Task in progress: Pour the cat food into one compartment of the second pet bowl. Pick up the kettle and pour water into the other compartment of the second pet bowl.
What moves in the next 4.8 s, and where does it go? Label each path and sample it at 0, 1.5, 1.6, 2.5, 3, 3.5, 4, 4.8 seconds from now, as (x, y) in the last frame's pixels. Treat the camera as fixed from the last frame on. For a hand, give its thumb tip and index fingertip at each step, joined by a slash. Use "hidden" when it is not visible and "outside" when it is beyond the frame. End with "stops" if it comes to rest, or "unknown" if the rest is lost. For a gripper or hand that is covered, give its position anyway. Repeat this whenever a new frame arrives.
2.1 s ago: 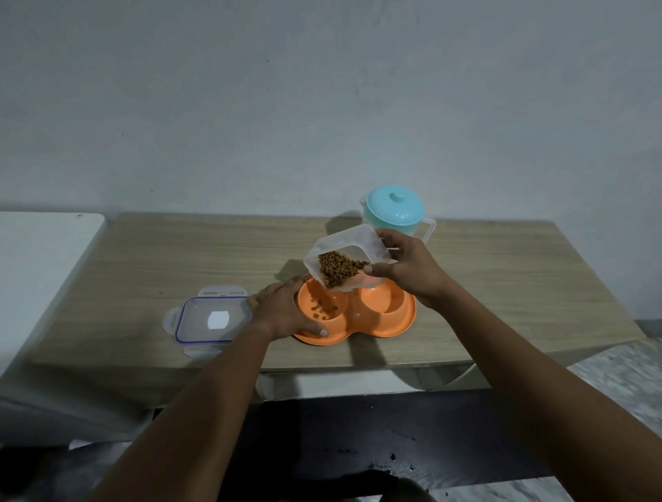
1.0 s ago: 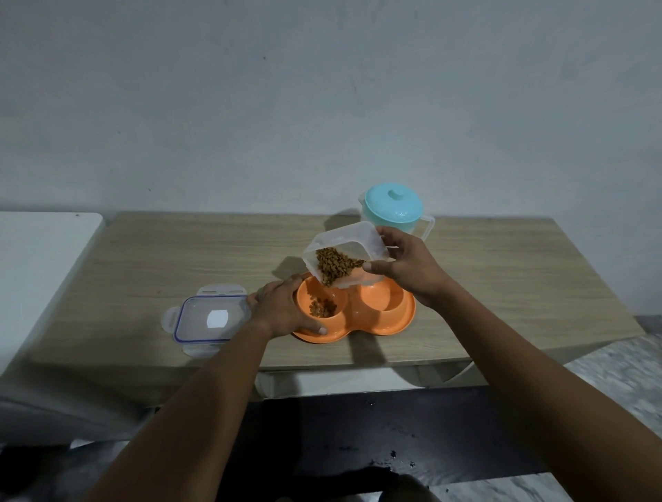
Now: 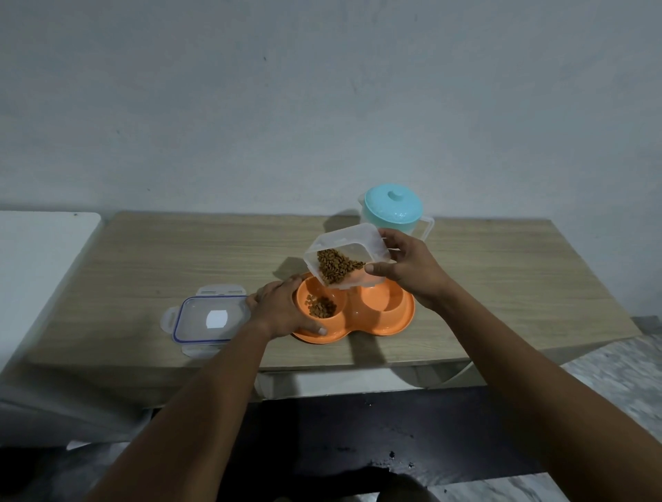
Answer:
clear plastic cat food container: (346, 256) (329, 243) (321, 239) (314, 244) stops
plastic kettle with blue lid: (392, 213) (392, 213) (392, 213) (392, 213) (403, 217) (429, 230) (442, 252) (437, 257)
left hand: (327, 330)/(307, 276) (326, 334)/(307, 275) (322, 335)/(306, 272) (342, 326)/(322, 270) stops
right hand: (365, 272)/(369, 238) (351, 244)/(351, 242) (341, 240)/(342, 243) (421, 207)/(429, 208) (415, 203)/(416, 221) (425, 210)/(454, 229) (422, 233)/(460, 240) (409, 246)/(445, 234)

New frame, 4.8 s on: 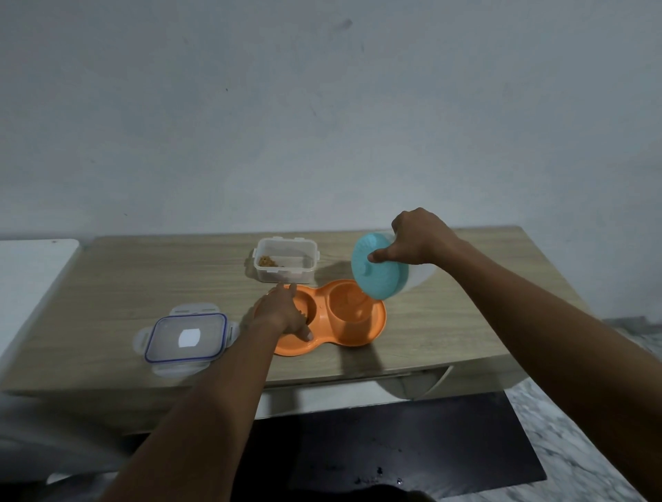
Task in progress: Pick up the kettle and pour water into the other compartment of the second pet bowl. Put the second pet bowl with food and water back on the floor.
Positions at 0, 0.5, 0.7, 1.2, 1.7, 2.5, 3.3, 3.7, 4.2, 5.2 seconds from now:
plastic kettle with blue lid: (389, 266) (389, 264) (389, 263) (388, 260) (386, 258) (386, 266) (371, 236) (364, 235) (361, 240) (361, 240)
orange double pet bowl: (322, 316) (322, 316) (322, 316) (322, 316) (322, 316) (322, 316) (322, 316) (322, 316) (323, 315) (519, 286)
left hand: (311, 340)/(290, 284) (311, 338)/(291, 284) (311, 339)/(291, 285) (312, 339)/(291, 284) (311, 338)/(290, 284) (311, 337)/(291, 283) (311, 335)/(289, 283) (314, 339)/(291, 284) (281, 308)/(271, 300) (485, 279)/(469, 262)
right hand: (368, 257)/(402, 244) (367, 256)/(401, 242) (369, 254)/(403, 240) (366, 253)/(400, 235) (361, 253)/(395, 230) (365, 261)/(399, 245) (381, 215)/(399, 231) (396, 215)/(399, 231) (385, 312)/(377, 316) (589, 311)/(576, 288)

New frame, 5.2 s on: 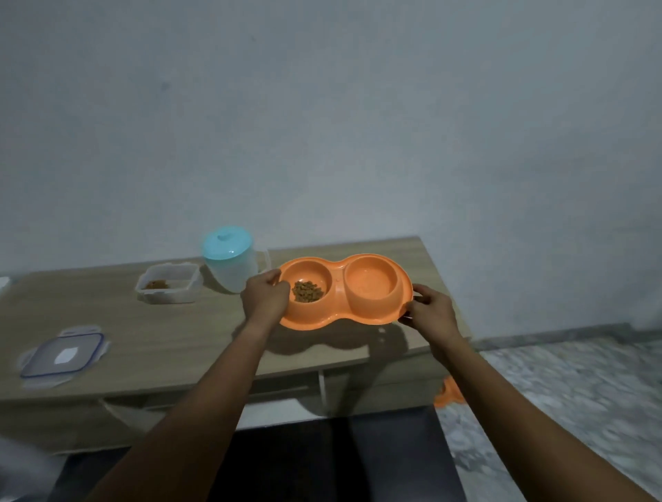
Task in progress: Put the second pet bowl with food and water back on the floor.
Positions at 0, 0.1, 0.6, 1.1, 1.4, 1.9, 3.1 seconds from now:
orange double pet bowl: (341, 291) (380, 282) (572, 279) (639, 269) (648, 263) (593, 304) (509, 381)
left hand: (284, 285)/(283, 271) (326, 275)/(322, 259) (519, 255)/(511, 236) (589, 248)/(579, 235) (603, 246)/(592, 237) (572, 295)/(561, 288) (499, 380)/(484, 373)
right hand: (405, 310)/(399, 289) (449, 305)/(442, 285) outside outside outside (641, 304)/(642, 302) (534, 376)/(534, 377)

